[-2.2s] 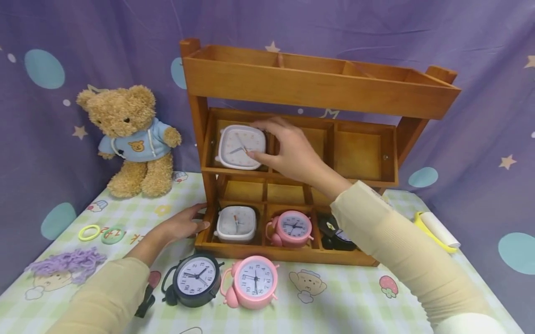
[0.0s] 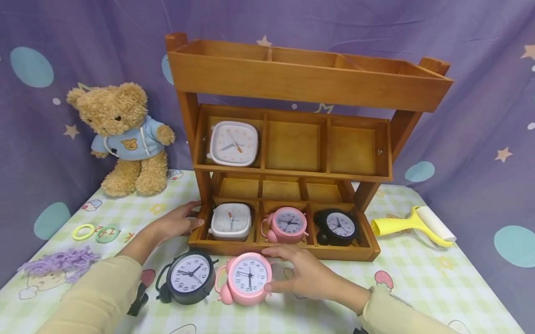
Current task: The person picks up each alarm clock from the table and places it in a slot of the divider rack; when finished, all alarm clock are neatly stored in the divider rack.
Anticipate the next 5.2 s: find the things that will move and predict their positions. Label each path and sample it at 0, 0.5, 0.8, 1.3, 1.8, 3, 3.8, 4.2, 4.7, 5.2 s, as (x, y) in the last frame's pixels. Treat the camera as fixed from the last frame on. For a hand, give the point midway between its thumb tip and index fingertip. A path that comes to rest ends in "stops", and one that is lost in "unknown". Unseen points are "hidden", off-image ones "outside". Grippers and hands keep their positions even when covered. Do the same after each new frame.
pink twin-bell alarm clock: (248, 277) (248, 278) (248, 278) (250, 278) (261, 273) (301, 185) (303, 142) (297, 142) (297, 142) (298, 150)
right hand: (257, 269) (246, 276) (242, 277) (243, 278) (257, 271) (299, 189) (297, 144) (290, 143) (291, 146) (293, 138)

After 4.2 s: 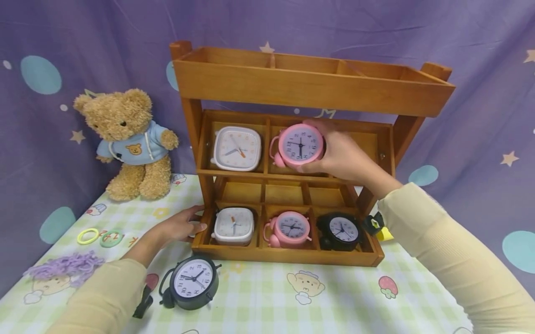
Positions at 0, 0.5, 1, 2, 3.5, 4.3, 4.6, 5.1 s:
right hand: (293, 148) (293, 151) (296, 142) (275, 195) (210, 275) (185, 277) (182, 278) (181, 286)

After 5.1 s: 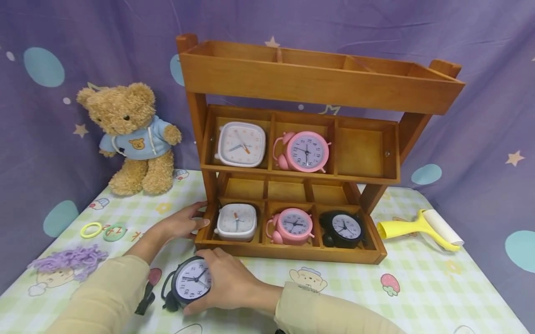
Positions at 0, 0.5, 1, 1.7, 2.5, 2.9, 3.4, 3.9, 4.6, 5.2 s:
black twin-bell alarm clock: (193, 281) (208, 278) (238, 259) (293, 229) (358, 180) (377, 151) (376, 148) (366, 147) (366, 150) (367, 157)
right hand: (185, 281) (199, 275) (229, 259) (281, 230) (347, 179) (366, 150) (365, 146) (357, 147) (360, 149) (359, 144)

